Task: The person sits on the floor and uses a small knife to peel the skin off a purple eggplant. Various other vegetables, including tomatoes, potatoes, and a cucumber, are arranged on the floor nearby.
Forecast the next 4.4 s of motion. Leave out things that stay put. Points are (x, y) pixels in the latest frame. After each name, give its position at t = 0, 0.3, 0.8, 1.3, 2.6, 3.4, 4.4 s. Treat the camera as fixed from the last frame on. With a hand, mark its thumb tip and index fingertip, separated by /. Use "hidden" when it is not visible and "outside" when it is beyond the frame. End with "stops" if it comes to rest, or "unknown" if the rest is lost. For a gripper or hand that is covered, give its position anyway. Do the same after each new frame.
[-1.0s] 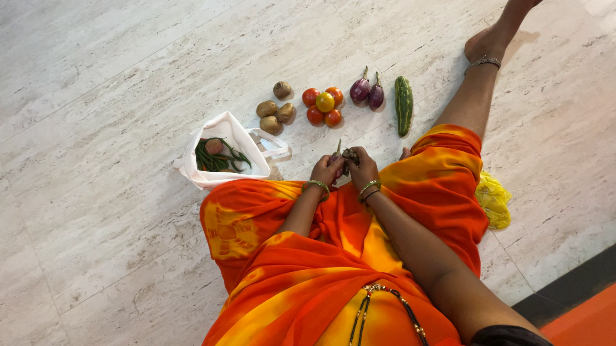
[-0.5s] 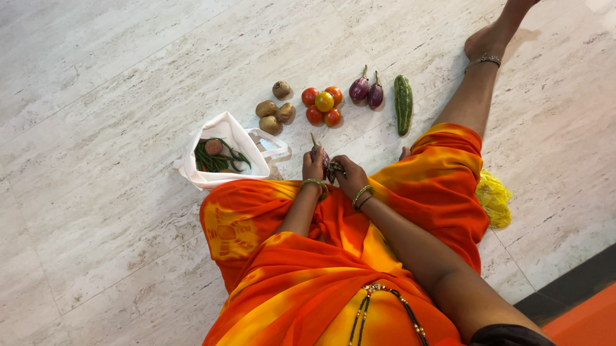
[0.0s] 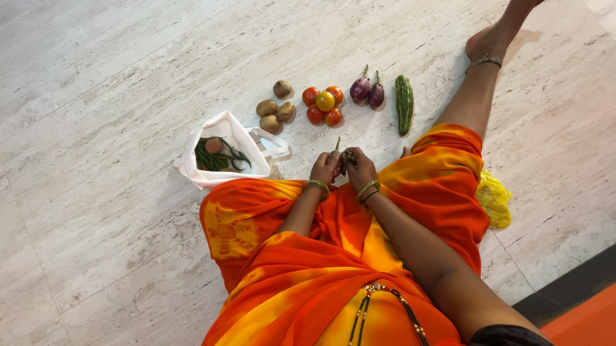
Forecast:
small purple eggplant with stem: (335, 166) (324, 162) (332, 164) (335, 168) (325, 163) stops
small dark patterned cloth: (347, 158) (335, 168) (342, 162) (347, 159) (333, 172) stops
left hand: (338, 153)/(336, 160) (323, 147)/(319, 152) (332, 154)/(331, 157) (335, 153)/(337, 163) (327, 149)/(326, 158) (322, 147)/(318, 156) (325, 150)/(319, 157)
right hand: (346, 159)/(347, 153) (338, 169)/(335, 159) (343, 164)/(343, 156) (346, 160)/(348, 152) (336, 172)/(333, 162) stops

